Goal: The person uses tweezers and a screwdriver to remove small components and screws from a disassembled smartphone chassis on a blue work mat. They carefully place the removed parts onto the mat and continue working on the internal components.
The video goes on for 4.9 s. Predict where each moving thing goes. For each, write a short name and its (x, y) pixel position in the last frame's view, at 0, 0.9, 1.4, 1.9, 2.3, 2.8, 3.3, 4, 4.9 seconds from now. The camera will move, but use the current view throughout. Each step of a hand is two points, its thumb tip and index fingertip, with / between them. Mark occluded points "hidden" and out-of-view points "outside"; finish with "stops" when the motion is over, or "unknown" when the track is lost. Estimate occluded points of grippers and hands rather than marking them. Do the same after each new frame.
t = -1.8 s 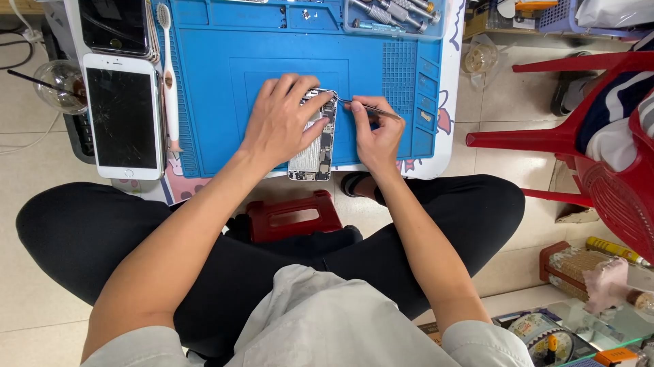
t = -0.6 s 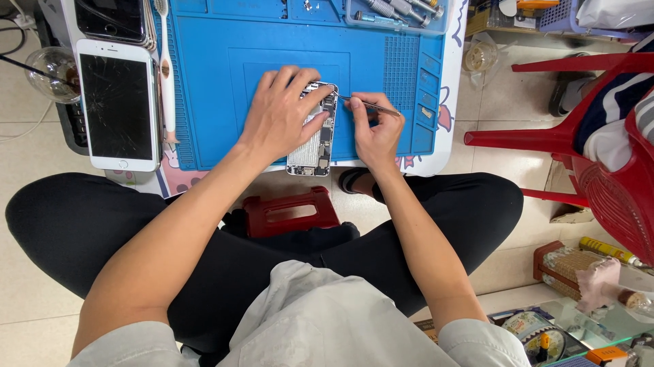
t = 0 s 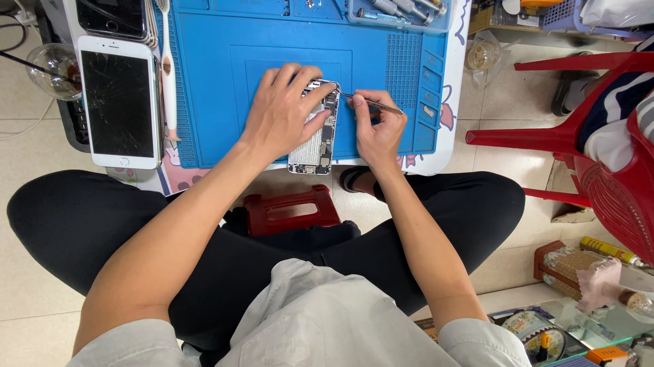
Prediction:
metal tweezers: (371, 102) (367, 102) (368, 103) (368, 103) (368, 102) (370, 101) (371, 101) (373, 102) (384, 86)
right hand: (359, 97)/(355, 94) (357, 96)/(353, 92) (356, 98)/(352, 95) (357, 98)/(353, 95) (357, 97)/(353, 94) (358, 97)/(354, 94) (359, 97)/(354, 94) (358, 96)/(354, 94) (360, 98)/(373, 71)

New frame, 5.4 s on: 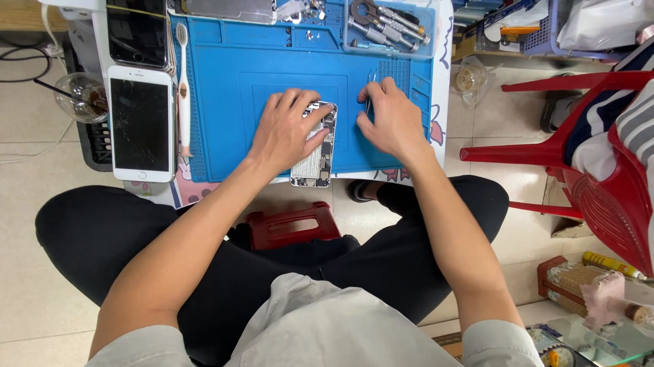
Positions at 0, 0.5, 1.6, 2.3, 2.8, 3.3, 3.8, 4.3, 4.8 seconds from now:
metal tweezers: (370, 94) (384, 81) stops
silver precision screwdriver: hidden (398, 36) (402, 102) (378, 98) (359, 101) (355, 98) stops
right hand: (363, 115)/(364, 102) (404, 41)/(405, 41) (389, 99)/(389, 97) (363, 101)/(365, 99) (345, 103)/(347, 102) (342, 100)/(344, 100) stops

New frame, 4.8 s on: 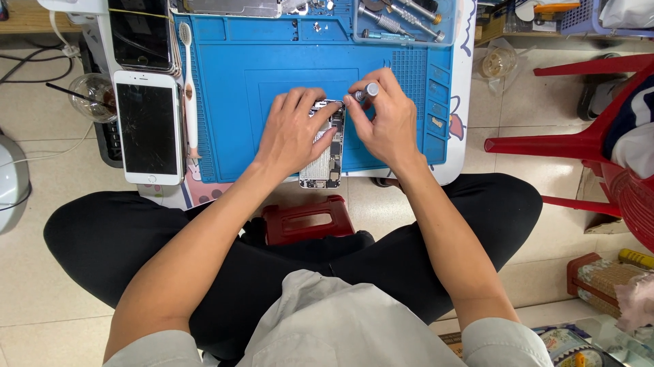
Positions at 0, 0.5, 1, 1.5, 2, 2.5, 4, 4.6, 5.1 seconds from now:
silver precision screwdriver: (363, 95) (361, 99) hidden hidden hidden (349, 102) (418, 31) (414, 8) (412, 7)
right hand: (347, 94)/(352, 93) (345, 93)/(355, 82) (356, 84)/(348, 64) (353, 87)/(345, 78) (352, 83)/(353, 80) (359, 87)/(350, 77) (434, 31)/(425, 24) (435, 17)/(426, 1) (437, 15)/(425, 3)

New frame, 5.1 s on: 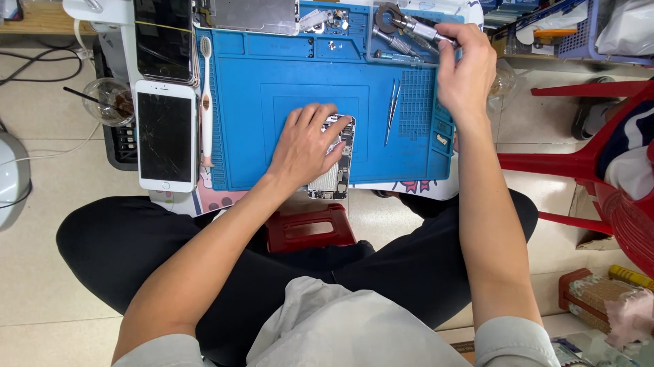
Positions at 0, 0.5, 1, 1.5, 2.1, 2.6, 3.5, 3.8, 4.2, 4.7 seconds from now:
opened smartphone chassis: (331, 157) (333, 158) (333, 160) (328, 159) (325, 141) (331, 137) (342, 130) (352, 127) (351, 128) (344, 128)
metal tweezers: (392, 111) (392, 111) (392, 111) (392, 111) (392, 111) (392, 111) (442, 87) (408, 97) (384, 87) (362, 79)
left hand: (343, 140)/(347, 118) (347, 143)/(338, 110) (307, 137)/(321, 123) (289, 139)/(305, 122) (305, 166)/(314, 121) (307, 163)/(318, 119) (316, 153)/(331, 106) (332, 151)/(341, 110) (332, 150)/(338, 113) (304, 153)/(311, 113)
right hand: (448, 40)/(437, 28) (423, 56)/(429, 43) (310, 197)/(339, 149) (347, 199)/(335, 163) (357, 164)/(341, 137) (406, 111)/(393, 89) (429, 92)/(431, 89) (399, 99)/(402, 92) (371, 87)/(372, 82) (352, 76)/(355, 73)

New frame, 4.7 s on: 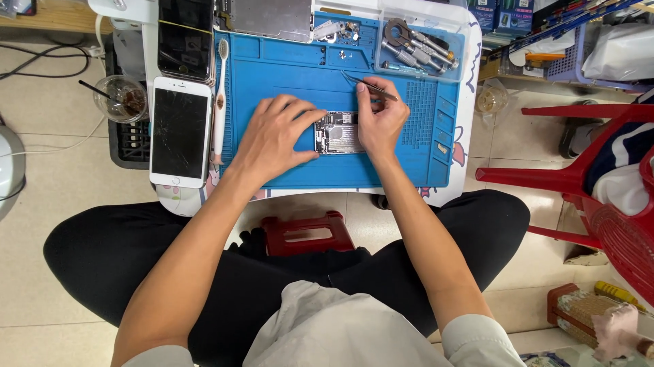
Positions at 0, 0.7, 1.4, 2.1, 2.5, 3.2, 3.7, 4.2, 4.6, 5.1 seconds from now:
metal tweezers: (372, 88) (369, 85) (371, 87) (355, 135) (351, 136) (355, 134) (357, 132) (362, 123) stops
left hand: (313, 155)/(322, 117) (315, 151)/(321, 118) (317, 147)/(325, 116) (334, 157)/(325, 105) stops
right hand: (362, 84)/(365, 81) (360, 82)/(361, 79) (364, 84)/(364, 82) (348, 132)/(349, 129) (346, 133)/(345, 130) (348, 132)/(349, 129) (348, 130)/(347, 128) (350, 121)/(349, 120) stops

